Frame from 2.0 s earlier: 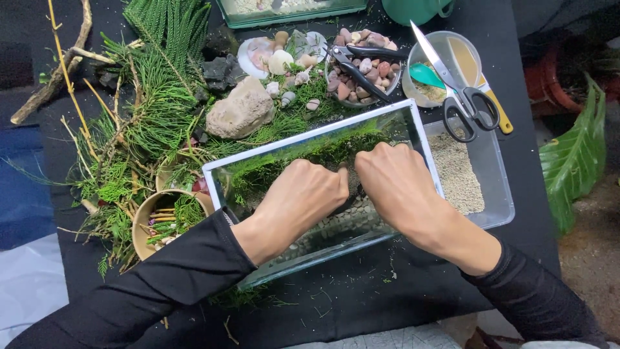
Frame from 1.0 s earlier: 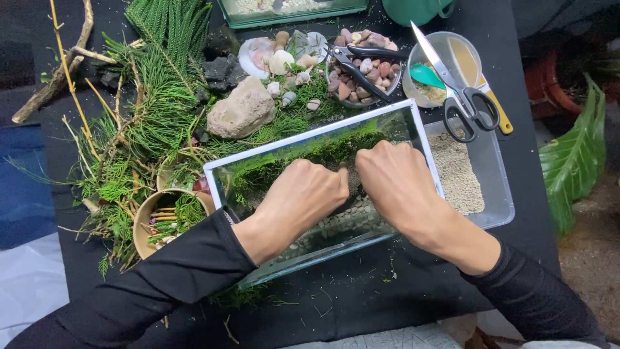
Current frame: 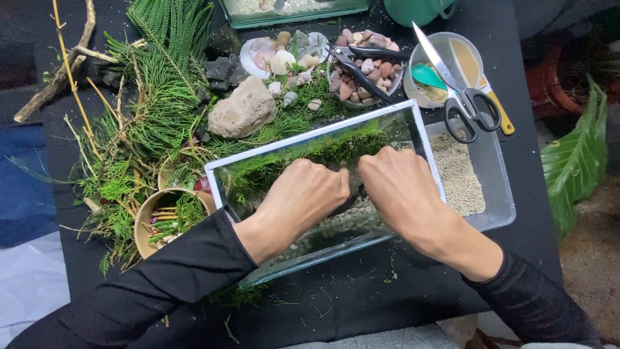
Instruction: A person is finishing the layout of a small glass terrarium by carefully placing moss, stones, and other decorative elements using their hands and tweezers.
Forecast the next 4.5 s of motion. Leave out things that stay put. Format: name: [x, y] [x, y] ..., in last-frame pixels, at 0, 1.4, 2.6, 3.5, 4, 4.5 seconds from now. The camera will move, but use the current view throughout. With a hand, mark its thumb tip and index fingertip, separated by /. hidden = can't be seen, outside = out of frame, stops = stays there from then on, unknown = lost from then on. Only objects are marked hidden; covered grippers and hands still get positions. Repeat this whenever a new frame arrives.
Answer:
curved metal tweezers: hidden hidden hidden [450, 189] [451, 199] [484, 182]
left hand: [314, 182]/[330, 172] [317, 181]/[331, 172] [316, 182]/[331, 172] [342, 176]/[321, 198] [328, 172]/[322, 179] [321, 153]/[308, 122]
right hand: [391, 180]/[381, 186] [392, 182]/[383, 188] [394, 178]/[387, 195] [456, 206]/[457, 193] [458, 221]/[457, 199] [492, 188]/[494, 177]

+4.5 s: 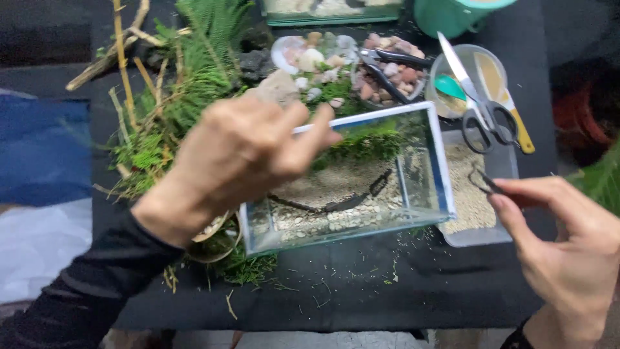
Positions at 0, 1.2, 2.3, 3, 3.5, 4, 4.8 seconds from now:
curved metal tweezers: [489, 183] [468, 171] [463, 170] [462, 170] [476, 162] [385, 65] [414, 29]
left hand: [333, 136]/[324, 105] [180, 201]/[167, 182] [190, 189]/[187, 173] [206, 212]/[194, 203] [143, 183]/[161, 166] [305, 79]/[300, 79] [310, 83]/[312, 93]
right hand: [496, 190]/[500, 179] [472, 183]/[475, 169] [468, 181]/[469, 167] [465, 181]/[469, 169] [477, 171]/[479, 154] [352, 99]/[354, 72] [416, 55]/[429, 68]

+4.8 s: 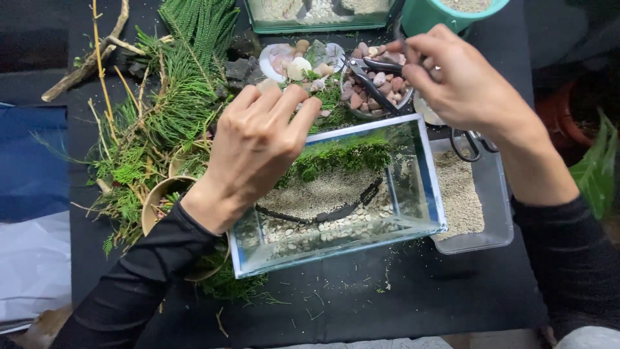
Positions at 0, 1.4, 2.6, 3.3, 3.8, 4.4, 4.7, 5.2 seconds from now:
black-handled scissors: [467, 138] [470, 107] [399, 148] [402, 146] [484, 96] [462, 101] stops
left hand: [300, 99]/[302, 108] [305, 91]/[305, 102] [303, 95]/[304, 102] [305, 94]/[305, 100] [308, 93]/[305, 103] [308, 95]/[305, 102] [313, 95]/[306, 99] [315, 96]/[308, 95]
right hand: [406, 69]/[419, 82] [482, 151]/[477, 116] [419, 184]/[395, 142] [415, 184]/[400, 147] [481, 120]/[485, 100] [457, 98]/[471, 63] [333, 111]/[333, 96] [324, 102]/[321, 97]

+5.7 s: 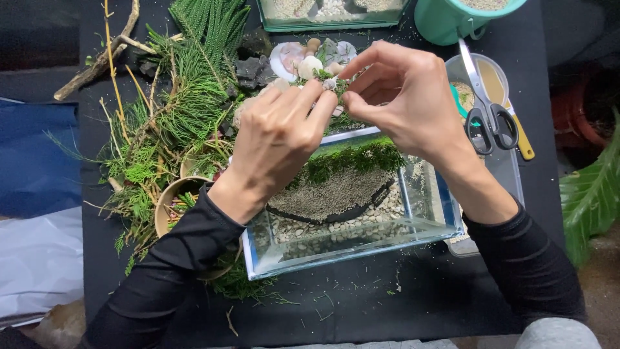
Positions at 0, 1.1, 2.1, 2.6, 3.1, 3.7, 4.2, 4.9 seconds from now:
small green plant sprig: [340, 88] [333, 94] [333, 98] [335, 96] [333, 101] [332, 91] [347, 94] hidden
left hand: [328, 94]/[322, 104] [329, 96]/[320, 95] [325, 94]/[319, 97] [321, 93]/[318, 105] [327, 96]/[327, 88] [326, 100]/[327, 96] [344, 105]/[329, 95] [325, 94]/[322, 101]
right hand: [341, 99]/[340, 81] [338, 99]/[335, 92] [335, 106]/[334, 100] [341, 99]/[340, 97] [337, 107]/[330, 96] [338, 106]/[325, 84] [351, 89]/[346, 86] [374, 74]/[373, 53]

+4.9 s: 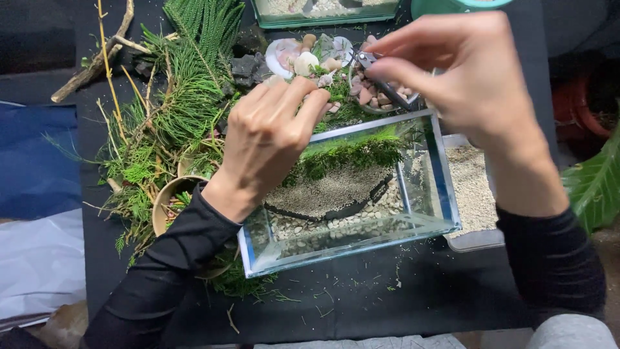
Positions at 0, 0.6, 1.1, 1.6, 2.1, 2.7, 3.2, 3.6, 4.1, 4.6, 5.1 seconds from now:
curved metal tweezers: hidden hidden hidden hidden [463, 101] [397, 113] [386, 116] [384, 114] [433, 129] [410, 208] hidden
left hand: [318, 90]/[314, 97] [315, 88]/[315, 96] [317, 90]/[316, 97] [313, 91]/[313, 101] [316, 90]/[312, 102] [323, 94]/[316, 98] [323, 92]/[316, 97] [324, 93]/[317, 99] [303, 92]/[300, 88] [319, 91]/[303, 101] [367, 148]/[358, 146]
right hand: [365, 69]/[364, 47] [429, 108]/[429, 101] [432, 133]/[435, 121] [441, 122]/[436, 141] [460, 109]/[465, 87] [388, 123]/[387, 101] [380, 128]/[373, 103] [381, 124]/[372, 101] [432, 141]/[429, 118] [419, 222]/[415, 205] [431, 213]/[419, 213]

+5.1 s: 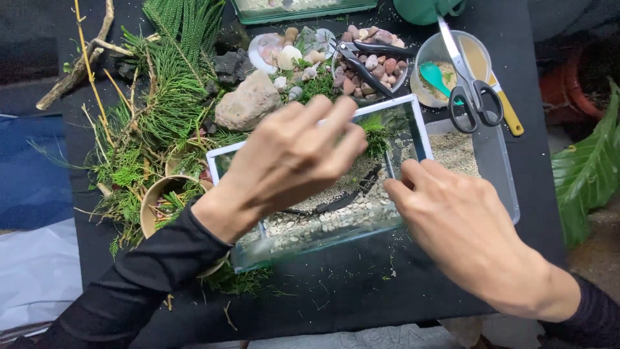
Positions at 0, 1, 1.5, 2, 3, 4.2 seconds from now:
left hand: [351, 135]/[341, 133] [333, 168]/[319, 186] [327, 164]/[317, 192] [319, 174]/[327, 168] [320, 176]/[319, 175] [322, 172]/[326, 169]
right hand: [421, 197]/[408, 198] [418, 179]/[406, 196] [412, 171]/[401, 189] [395, 172]/[391, 185] [390, 167]/[384, 180] [388, 165]/[381, 175]

